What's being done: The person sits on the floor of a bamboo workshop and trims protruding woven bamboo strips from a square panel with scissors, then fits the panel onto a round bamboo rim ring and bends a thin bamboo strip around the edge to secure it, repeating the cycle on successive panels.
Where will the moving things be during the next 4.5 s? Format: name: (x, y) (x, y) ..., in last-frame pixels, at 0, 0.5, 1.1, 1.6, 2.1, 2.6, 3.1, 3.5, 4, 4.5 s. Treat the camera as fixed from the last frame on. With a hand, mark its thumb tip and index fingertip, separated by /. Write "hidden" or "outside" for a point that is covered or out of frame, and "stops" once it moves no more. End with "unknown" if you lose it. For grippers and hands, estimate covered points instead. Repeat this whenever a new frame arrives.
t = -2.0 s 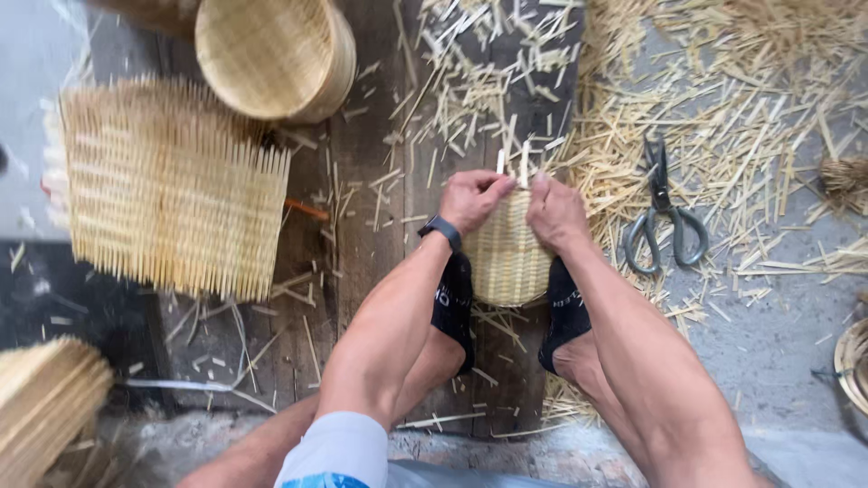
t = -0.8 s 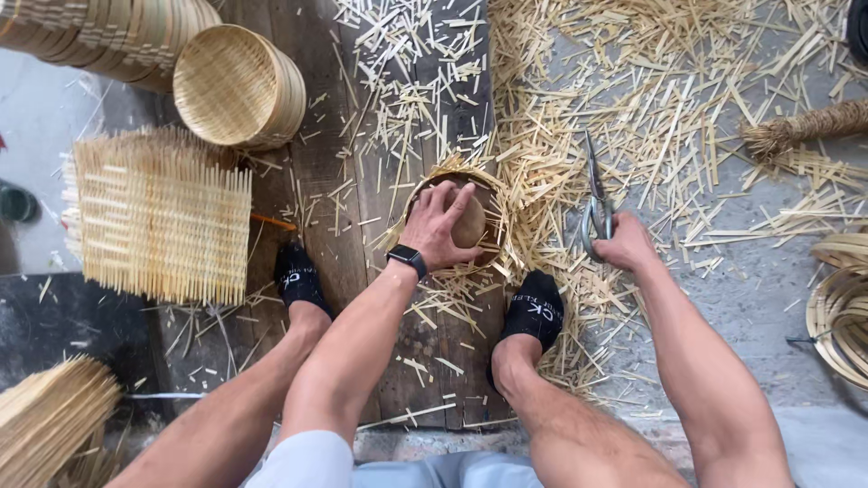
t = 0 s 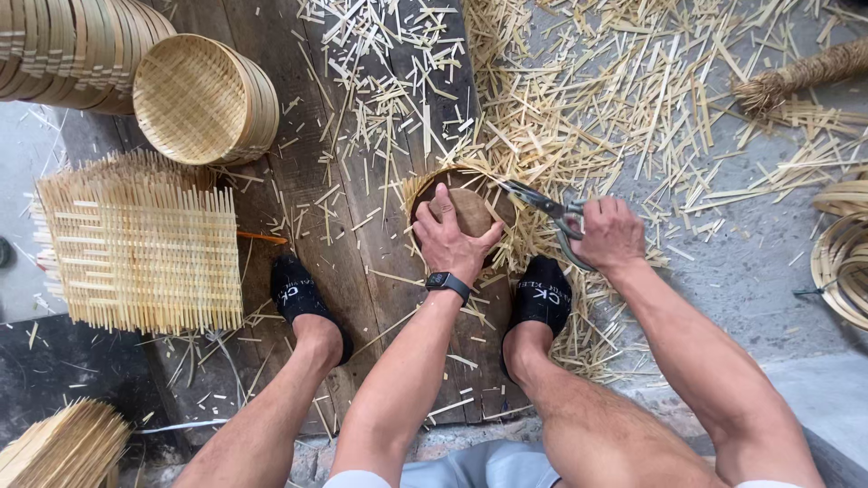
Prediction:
metal scissors: (556, 213) (523, 196) (542, 202) (519, 197) (524, 196) (522, 197) (524, 196) (523, 196) (580, 166) (603, 163)
round wooden mold: (464, 214) (456, 225) (454, 223) (459, 228) (453, 227) (446, 229) (441, 228) (443, 229) (447, 230) (467, 241)
round woven bamboo basket: (462, 217) (456, 226) (454, 226) (459, 231) (452, 228) (446, 230) (441, 229) (443, 230) (448, 232) (467, 237)
left hand: (499, 229)/(441, 183) (481, 255)/(463, 185) (492, 242)/(446, 188) (485, 260)/(475, 196) (482, 259)/(460, 196) (477, 257)/(468, 200) (469, 258)/(450, 199) (466, 261)/(463, 205) (456, 235)/(436, 190) (459, 187)/(452, 183)
right hand: (562, 220)/(586, 217) (560, 203)/(574, 198) (565, 204)/(578, 197) (548, 207)/(567, 192) (542, 208)/(565, 191) (551, 203)/(564, 194) (546, 196)/(564, 194) (544, 198)/(560, 190) (582, 195)/(609, 190) (504, 217)/(511, 221)

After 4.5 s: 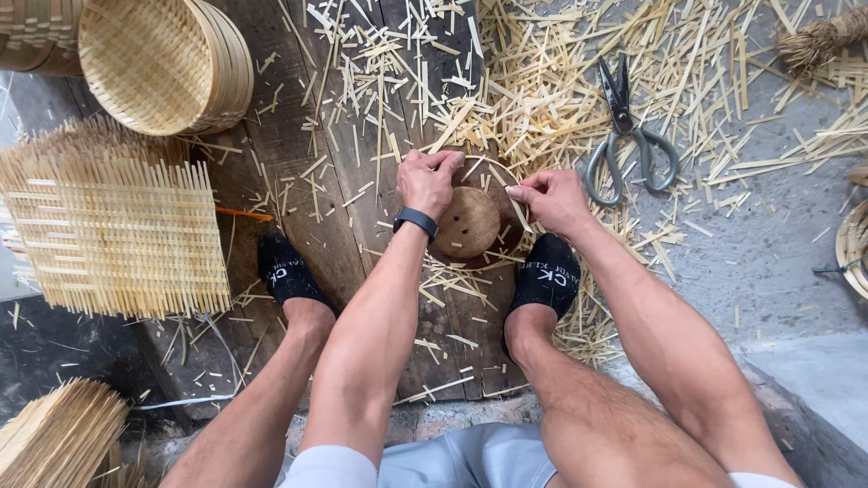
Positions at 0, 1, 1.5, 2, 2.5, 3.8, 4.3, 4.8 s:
metal scissors: (624, 130) (624, 130) (622, 130) (536, 197) (607, 167) stops
round wooden mold: (469, 216) (464, 203) (440, 198) (443, 199) (445, 197) (495, 228) (424, 207) (447, 209)
round woven bamboo basket: (469, 211) (467, 200) (437, 199) (440, 202) (431, 193) (151, 57) stops
square woven bamboo panel: (115, 233) (115, 233) (115, 233) (115, 233) (115, 233) (115, 233) (107, 238) (292, 194)
left hand: (461, 156)/(453, 152) (443, 239)/(443, 235) (410, 236)/(410, 225) (417, 239)/(414, 228) (412, 236)/(400, 208) (450, 195)/(463, 204) (240, 228)/(172, 210) (346, 274)/(346, 244)
right hand: (510, 189)/(517, 194) (508, 228)/(507, 231) (611, 195)/(647, 162) (545, 221)/(573, 206) (579, 193)/(631, 155) (540, 215)/(512, 203) (482, 223)/(470, 222) (531, 206)/(497, 214)

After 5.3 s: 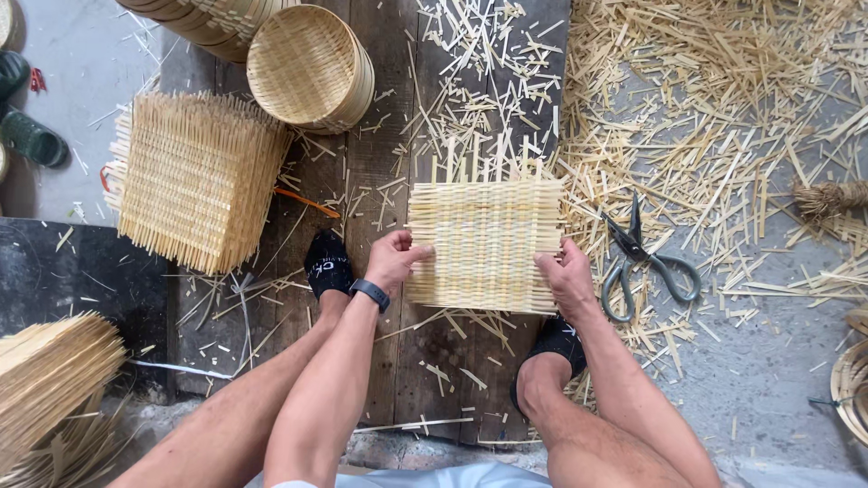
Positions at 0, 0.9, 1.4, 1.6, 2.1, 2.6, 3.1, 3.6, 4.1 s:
bundle of bamboo rings: (852, 388) outside (859, 408) (821, 399) (756, 383) stops
thin bamboo rim ring: hidden hidden hidden hidden hidden (741, 393) (678, 249) (684, 249) (626, 409)
left hand: (429, 247)/(417, 233) (365, 231)/(343, 217) (371, 239)/(358, 225) (381, 238)/(371, 226) (376, 247)/(371, 237) (369, 246)/(365, 237) (353, 238)/(348, 229) (496, 250)/(497, 239) (560, 283)/(578, 281)
right hand: (533, 258)/(535, 245) outside unknown

